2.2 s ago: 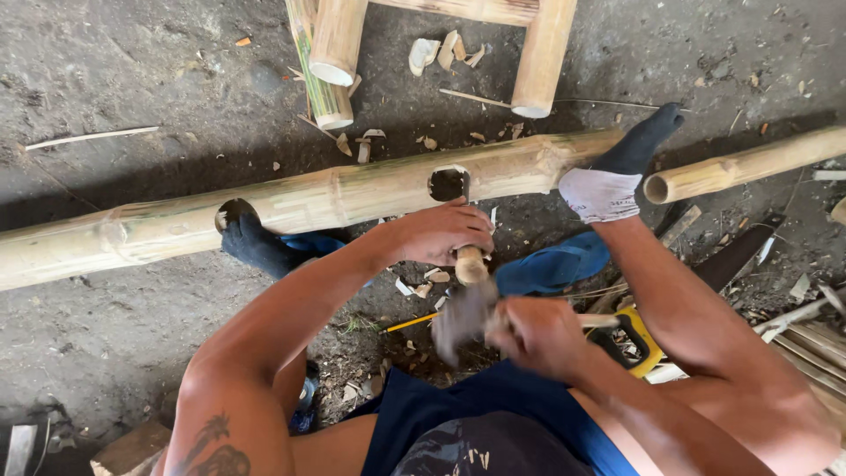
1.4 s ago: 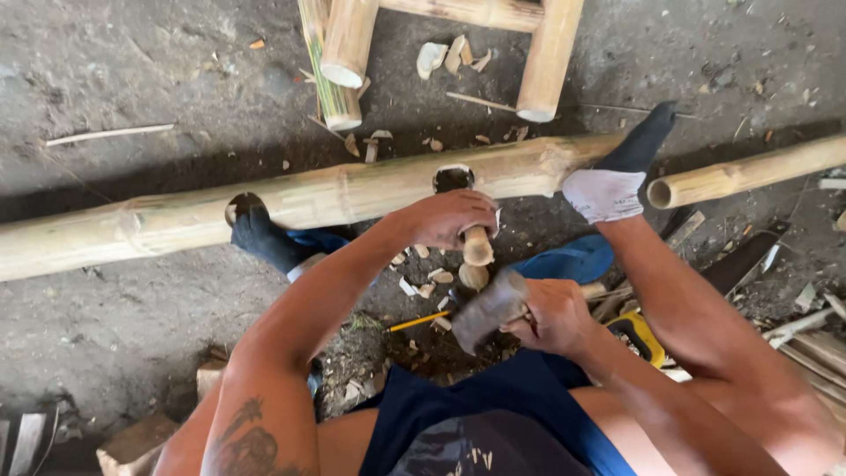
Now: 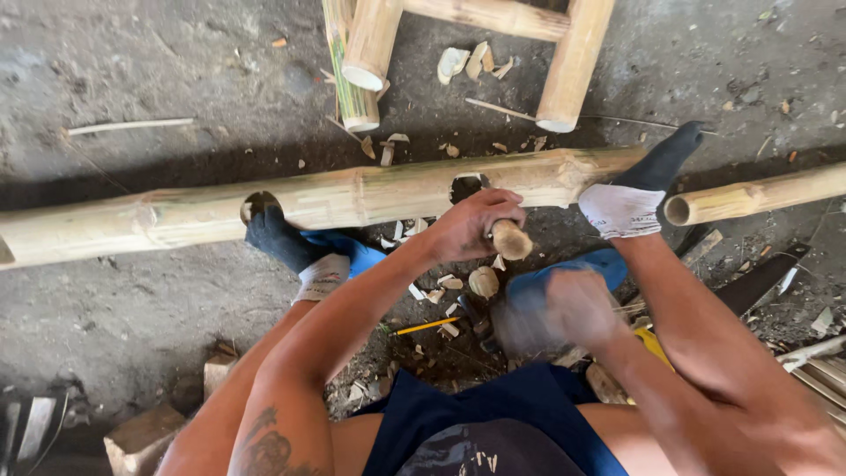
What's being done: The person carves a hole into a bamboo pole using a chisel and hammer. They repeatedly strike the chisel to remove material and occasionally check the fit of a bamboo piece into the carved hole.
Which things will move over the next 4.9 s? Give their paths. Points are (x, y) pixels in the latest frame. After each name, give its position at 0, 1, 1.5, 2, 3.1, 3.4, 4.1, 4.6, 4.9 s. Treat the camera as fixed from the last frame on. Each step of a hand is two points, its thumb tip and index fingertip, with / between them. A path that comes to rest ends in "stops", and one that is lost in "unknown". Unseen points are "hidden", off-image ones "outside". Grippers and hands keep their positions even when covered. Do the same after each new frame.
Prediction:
wooden-handled chisel: (500, 221) (518, 233) (517, 232) (515, 222) (499, 215) (486, 233) (487, 238) (486, 223) (487, 220)
claw hammer: (539, 315) (573, 284) (563, 293) (562, 298) (617, 356) (539, 240) (570, 285) (546, 295) (520, 270)
left hand: (499, 256)/(518, 223) (519, 264)/(547, 238) (523, 267)/(552, 244) (516, 262)/(543, 235) (496, 242)/(519, 211) (482, 251)/(507, 237) (487, 275)/(522, 245) (491, 255)/(506, 219) (491, 247)/(506, 217)
right hand: (516, 304)/(526, 286) (566, 301)/(574, 288) (552, 311)/(567, 299) (552, 315)/(562, 295) (536, 263)/(546, 250) (540, 259)/(545, 257) (566, 303)/(571, 297) (543, 307)/(547, 305) (532, 284)/(537, 283)

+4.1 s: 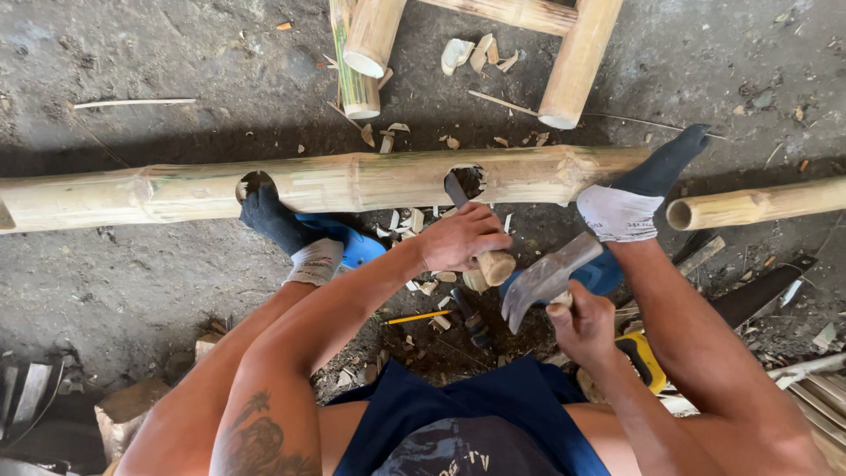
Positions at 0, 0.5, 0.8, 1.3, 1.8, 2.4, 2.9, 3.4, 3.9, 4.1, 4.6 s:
wooden-handled chisel: (478, 234) (476, 218) (477, 216) (490, 226) (464, 229) (457, 214) (470, 208) (449, 221) (451, 210) (454, 204) (481, 224)
claw hammer: (555, 284) (530, 293) (506, 266) (529, 281) (521, 316) (496, 282) (498, 272) (487, 297) (473, 319) (474, 244) (500, 235)
left hand: (477, 271)/(512, 243) (481, 251)/(496, 215) (481, 243)/(496, 213) (486, 284)/(522, 250) (456, 264)/(490, 237) (460, 243)/(480, 204) (473, 243)/(495, 220) (452, 250)/(470, 233) (451, 246)/(471, 216) (461, 239)/(475, 209) (498, 234)/(506, 208)
right hand: (550, 302)/(556, 297) (525, 305)/(530, 303) (516, 281)/(522, 280) (525, 295)/(535, 293) (507, 321)/(518, 303) (491, 257)/(507, 256) (498, 288)/(515, 284) (484, 316)/(509, 304) (471, 310)/(498, 300) (469, 280)/(506, 276) (505, 253)/(520, 253)

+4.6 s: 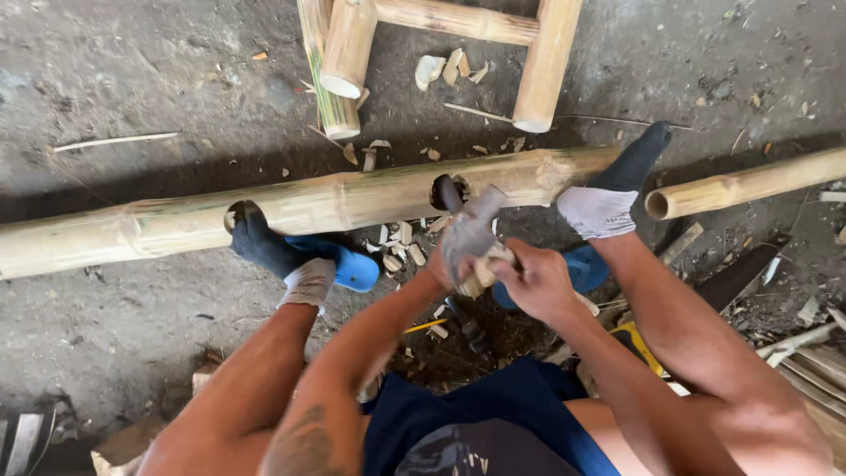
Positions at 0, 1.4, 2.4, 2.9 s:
wooden-handled chisel: (468, 235) (489, 213) (458, 216) (447, 233)
claw hammer: (486, 245) (518, 270) (483, 241) (491, 297)
left hand: (485, 244)/(490, 218) (498, 247)/(521, 215) (453, 231)/(481, 204) (435, 253)/(467, 241)
right hand: (492, 262)/(507, 260) (518, 291)/(532, 284) (490, 264)/(506, 262) (492, 315)/(511, 307)

